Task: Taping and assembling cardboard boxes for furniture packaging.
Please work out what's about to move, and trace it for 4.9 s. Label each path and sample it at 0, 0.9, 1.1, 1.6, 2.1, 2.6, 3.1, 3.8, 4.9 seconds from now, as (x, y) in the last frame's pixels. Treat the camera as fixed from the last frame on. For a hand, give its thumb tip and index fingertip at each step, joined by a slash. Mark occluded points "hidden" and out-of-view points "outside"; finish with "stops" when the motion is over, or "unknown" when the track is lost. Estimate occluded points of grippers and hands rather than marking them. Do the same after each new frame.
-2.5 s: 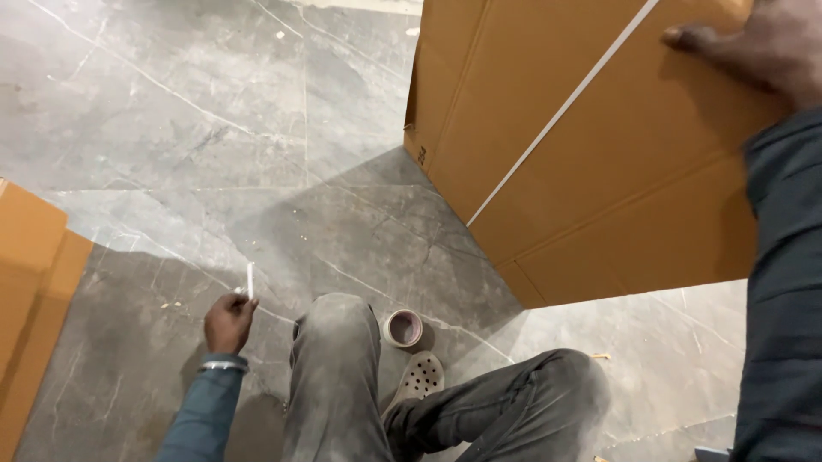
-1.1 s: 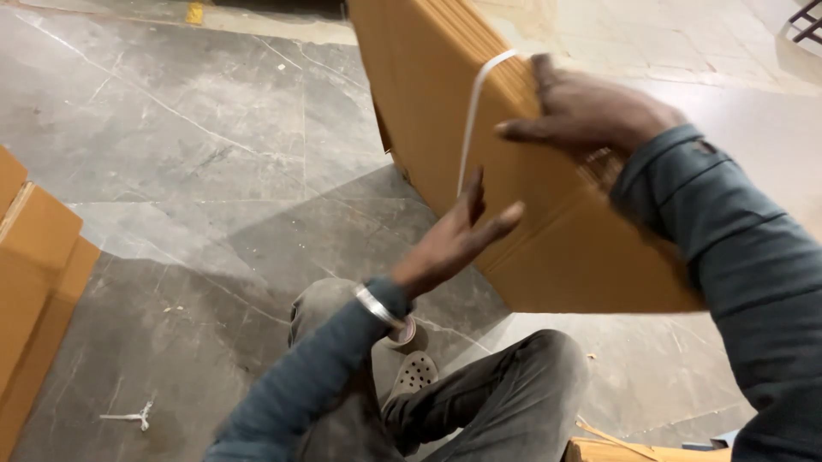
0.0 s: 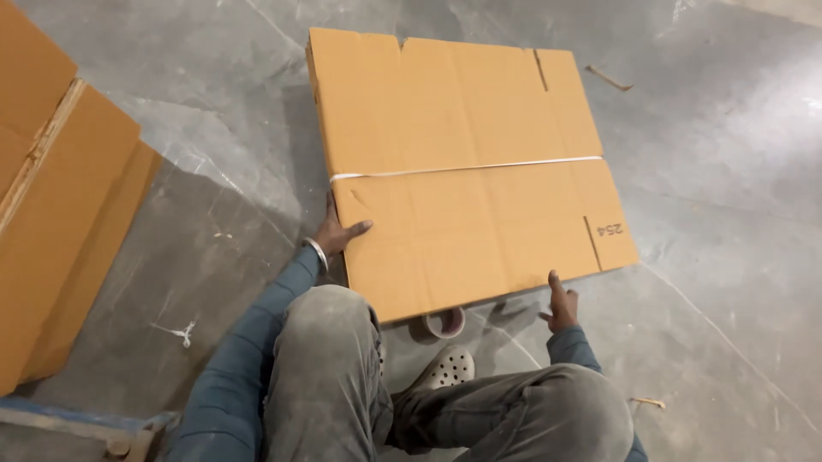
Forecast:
strapped bundle of flattened cardboard boxes: (469, 169) (479, 213) (472, 202) (476, 218) stops
left hand: (370, 223)/(335, 184) (365, 259)/(343, 217) (365, 253)/(336, 216) (364, 254)/(338, 225) (349, 211)/(345, 200) (346, 215)/(346, 208) (344, 216)/(344, 207) (344, 214)/(347, 206) (350, 223)/(345, 220)
right hand: (550, 267)/(569, 276) (527, 314)/(523, 316) (510, 269)/(509, 266) (359, 207)/(362, 204) (362, 204)/(366, 204) (360, 205)/(366, 208) (358, 214)/(365, 210) (364, 209)/(362, 210) (362, 224)/(360, 221)

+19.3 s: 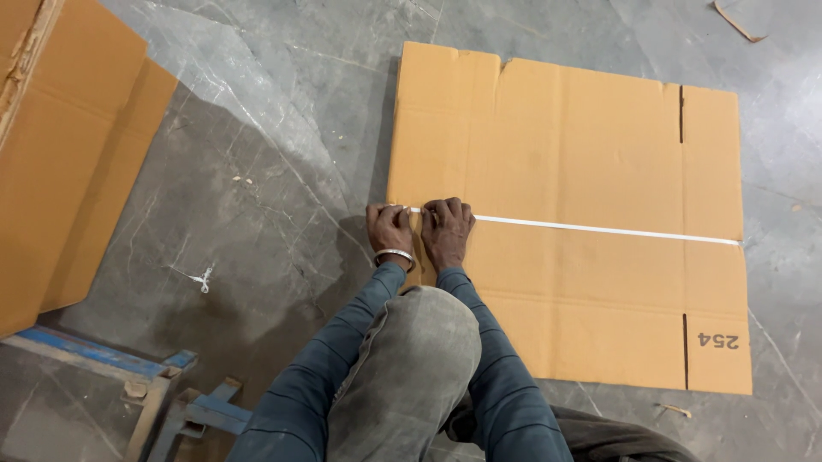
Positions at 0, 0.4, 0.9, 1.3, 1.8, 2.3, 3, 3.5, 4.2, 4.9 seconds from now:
strapped bundle of flattened cardboard boxes: (565, 226) (565, 226) (565, 226) (565, 224) (560, 212) (624, 214) (605, 263) (602, 253) (606, 252) (608, 248)
left hand: (407, 211)/(402, 212) (405, 206)/(400, 214) (404, 206)/(399, 211) (389, 189)/(390, 201) (421, 162)/(413, 174) (573, 132)/(531, 138) (529, 230)/(502, 226) (535, 231)/(503, 228) (540, 228)/(500, 228) (540, 219)/(490, 226)
right hand: (425, 212)/(428, 210) (425, 212)/(428, 210) (425, 212)/(428, 211) (426, 210)/(428, 206) (465, 194)/(472, 182) (670, 243)/(680, 219) (549, 266)/(549, 252) (551, 269)/(547, 258) (549, 264)/(551, 257) (546, 262)/(550, 255)

